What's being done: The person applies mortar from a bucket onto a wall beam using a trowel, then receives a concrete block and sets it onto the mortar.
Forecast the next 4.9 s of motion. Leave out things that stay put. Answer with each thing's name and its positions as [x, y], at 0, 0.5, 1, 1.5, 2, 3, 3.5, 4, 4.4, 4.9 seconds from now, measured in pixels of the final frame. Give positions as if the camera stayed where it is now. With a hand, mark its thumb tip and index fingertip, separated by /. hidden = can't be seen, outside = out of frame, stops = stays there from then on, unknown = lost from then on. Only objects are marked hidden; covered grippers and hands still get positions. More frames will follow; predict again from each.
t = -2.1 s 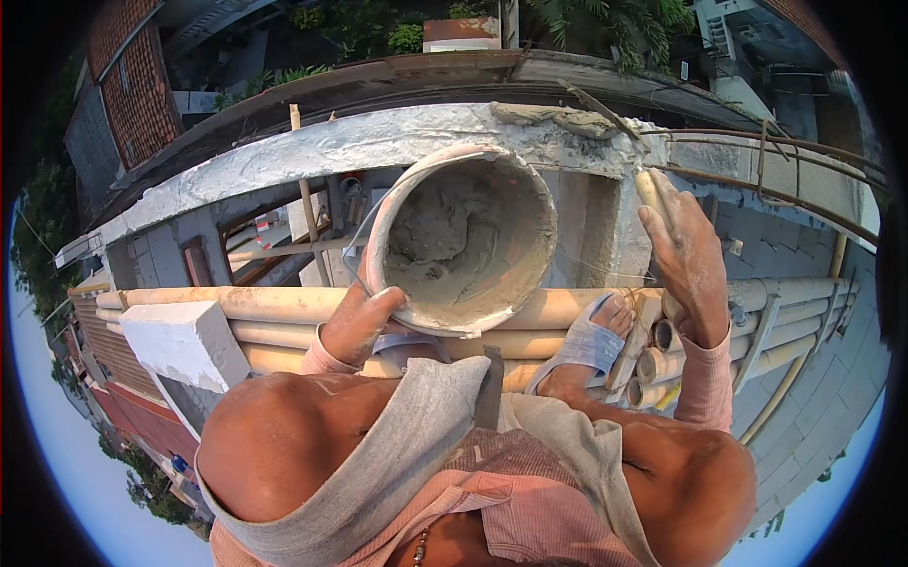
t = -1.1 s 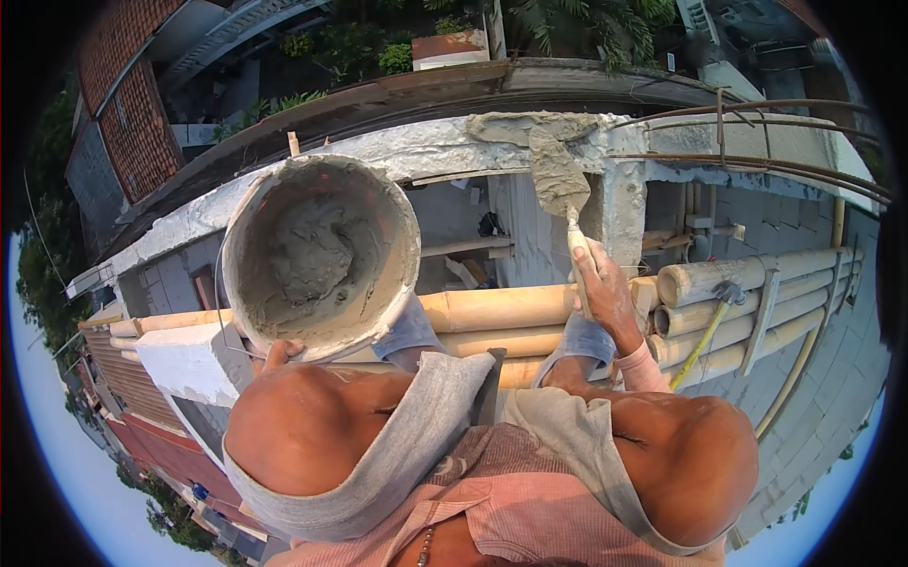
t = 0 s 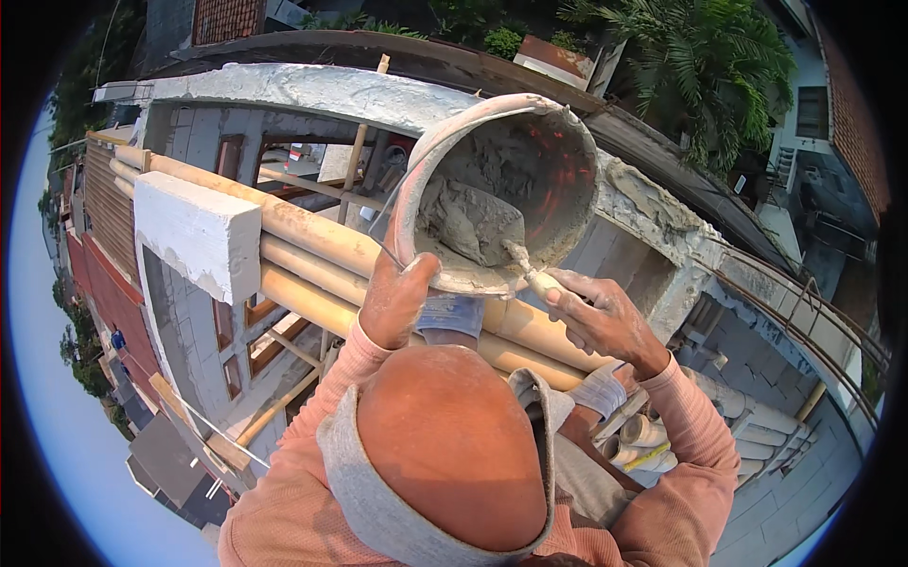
mortar bucket: [497, 196] [427, 175] [402, 179] [438, 190] [456, 187] [358, 191] [402, 183] [437, 191] [410, 179] [365, 185]
masonry trowel: [508, 248] [616, 216] [648, 205] [564, 207] [467, 238] [562, 163] [539, 183] [441, 232] [458, 225] [494, 122]
left hand: [431, 263]/[417, 200] [368, 252]/[371, 226] [351, 255]/[353, 232] [383, 257]/[369, 213] [406, 258]/[385, 200] [322, 263]/[326, 247] [358, 254]/[348, 217] [387, 262]/[365, 209] [366, 256]/[361, 233] [333, 258]/[335, 242]
right hand: [555, 292]/[544, 279] [665, 268]/[642, 253] [662, 254]/[669, 223] [615, 271]/[614, 232] [508, 279]/[502, 263] [586, 206]/[587, 173] [596, 247]/[595, 207] [485, 263]/[481, 254] [531, 248]/[502, 256] [523, 161]/[524, 133]

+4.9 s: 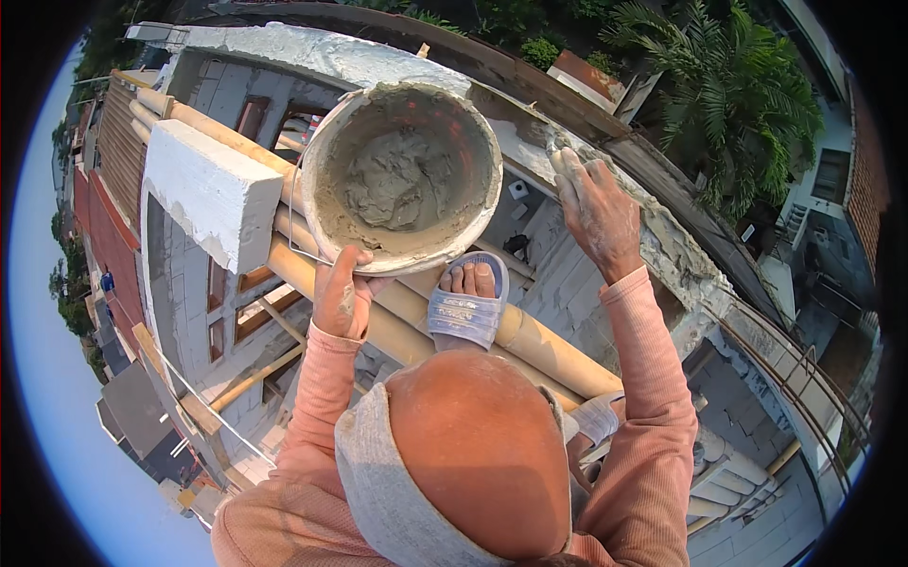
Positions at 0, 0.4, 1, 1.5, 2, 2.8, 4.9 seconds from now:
mortar bucket: [400, 179] [405, 181] [459, 186] [448, 184] [423, 182] [464, 192] [354, 195]
masonry trowel: [542, 139] [554, 156] [532, 192] [493, 247] [619, 206] [519, 211] [520, 147]
left hand: [356, 248]/[359, 232] [361, 250]/[362, 231] [398, 248]/[382, 198] [392, 255]/[383, 225] [369, 249]/[365, 230] [409, 255]/[390, 203] [316, 274]/[318, 249]
right hand: [563, 183]/[569, 156] [575, 202]/[583, 173] [555, 257]/[567, 225] [561, 281]/[537, 275] [636, 262]/[643, 231] [544, 275]/[548, 247] [541, 210]/[547, 183]

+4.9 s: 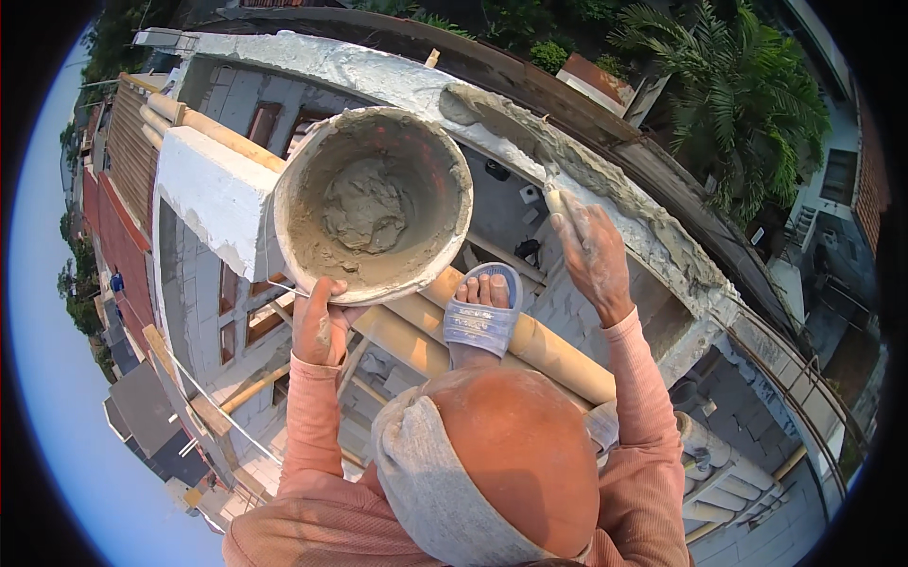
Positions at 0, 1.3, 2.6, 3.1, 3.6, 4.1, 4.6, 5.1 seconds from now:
mortar bucket: [373, 206] [444, 194] [431, 202] [434, 202] [481, 222] [470, 217] [462, 211] [416, 188]
masonry trowel: [536, 160] [475, 269] [681, 308] [688, 305] [565, 250] [562, 305] [713, 317] [709, 306]
left hand: [336, 283]/[336, 257] [390, 271]/[376, 239] [383, 263]/[373, 237] [387, 268]/[376, 235] [422, 290]/[406, 240] [415, 283]/[402, 251] [409, 278]/[397, 245] [368, 265]/[353, 230]
right hand: [556, 222]/[562, 195] [545, 302]/[518, 294] [674, 362]/[682, 345] [676, 368]/[687, 349] [587, 320]/[597, 295] [620, 349]/[594, 335] [701, 378]/[716, 352] [704, 368]/[718, 344]

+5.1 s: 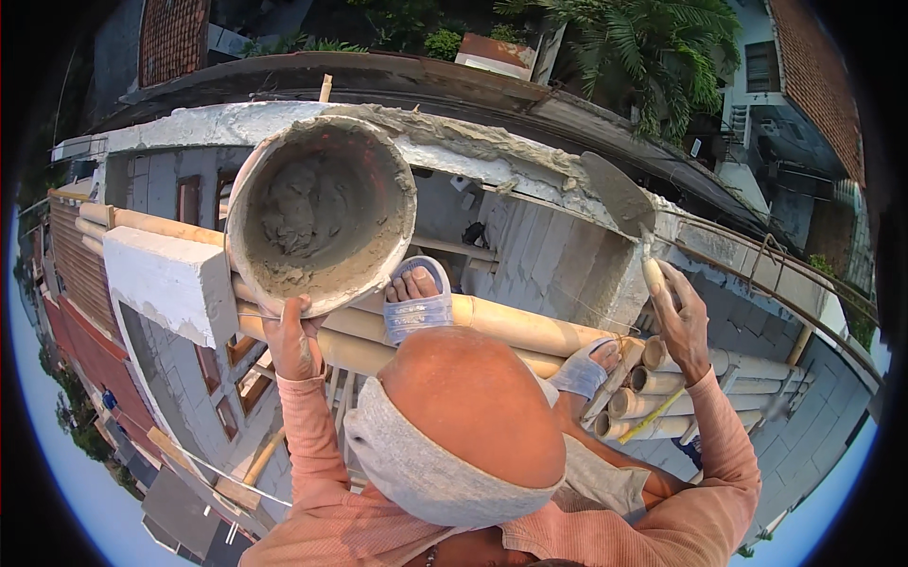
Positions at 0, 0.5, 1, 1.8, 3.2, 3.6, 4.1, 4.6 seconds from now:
mortar bucket: [321, 215] [336, 203] [325, 193] [240, 241] [321, 184] [274, 187] [252, 261] [250, 241]
masonry trowel: [638, 227] [361, 167] [321, 251] [334, 118] [337, 220] [307, 227] [286, 117] [298, 123]
left hand: [300, 298]/[280, 272] [317, 288]/[288, 262] [321, 275]/[289, 248] [243, 315]/[243, 302] [302, 262]/[276, 231] [273, 271]/[257, 250] [251, 343]/[243, 321] [246, 318]/[230, 295]
right hand: [655, 288]/[662, 260] [427, 223]/[399, 188] [354, 263]/[348, 263] [365, 149]/[360, 121] [379, 244]/[374, 218] [362, 235]/[349, 230] [314, 143]/[309, 122] [361, 159]/[351, 126]

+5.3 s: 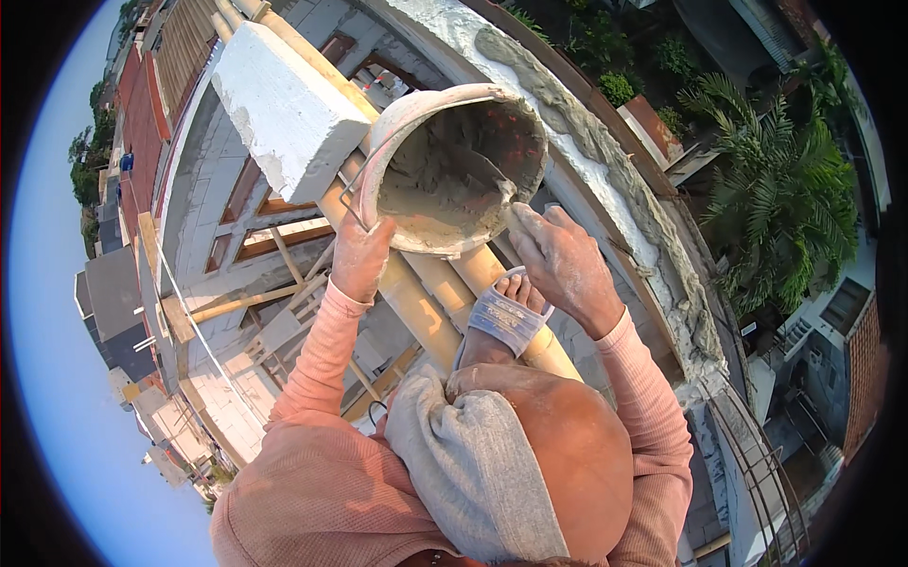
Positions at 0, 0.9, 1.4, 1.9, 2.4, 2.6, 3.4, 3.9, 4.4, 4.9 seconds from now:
mortar bucket: [453, 170] [456, 176] [371, 206] [376, 211] [376, 211] [371, 214] [228, 100] [275, 103] hidden hidden
masonry trowel: [494, 181] [466, 221] [514, 70] [477, 34] [504, 36] [558, 102] [196, 61] hidden hidden hidden
left hand: [393, 220]/[386, 176] [400, 243]/[388, 186] [336, 281]/[346, 260] [346, 286]/[357, 269] [344, 283]/[354, 269] [341, 288]/[354, 269] [194, 151]/[229, 134] [340, 105]/[330, 85] [519, 109]/[513, 69] [757, 305]/[788, 254]
right hand: [520, 236]/[520, 213] [514, 256]/[501, 241] [584, 113]/[562, 98] [490, 75]/[493, 55] [513, 95]/[515, 63] [572, 163]/[574, 118] [648, 136]/[625, 141] [562, 430]/[557, 428] [662, 546]/[642, 550] outside/[593, 557]

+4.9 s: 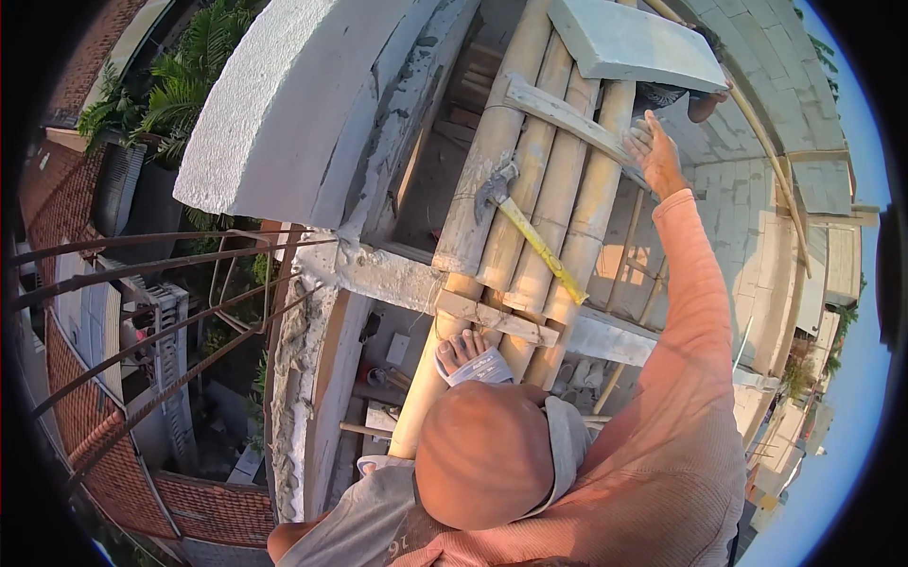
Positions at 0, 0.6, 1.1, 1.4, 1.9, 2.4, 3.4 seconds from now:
white concrete block: [638, 43] [612, 65] [624, 55] [612, 85] [625, 122] [603, 100] outside
left hand: [246, 509]/[220, 504] [412, 190]/[405, 183] [508, 42]/[471, 56] [559, 70]/[524, 86] [508, 86]/[515, 108] [622, 124]/[522, 13] [420, 491]/[322, 437]
right hand: [649, 112]/[639, 118] [602, 60]/[607, 64] [642, 45]/[637, 57] [637, 91]/[626, 104] [690, 176]/[714, 123] [691, 109]/[678, 73] [686, 263]/[633, 184]

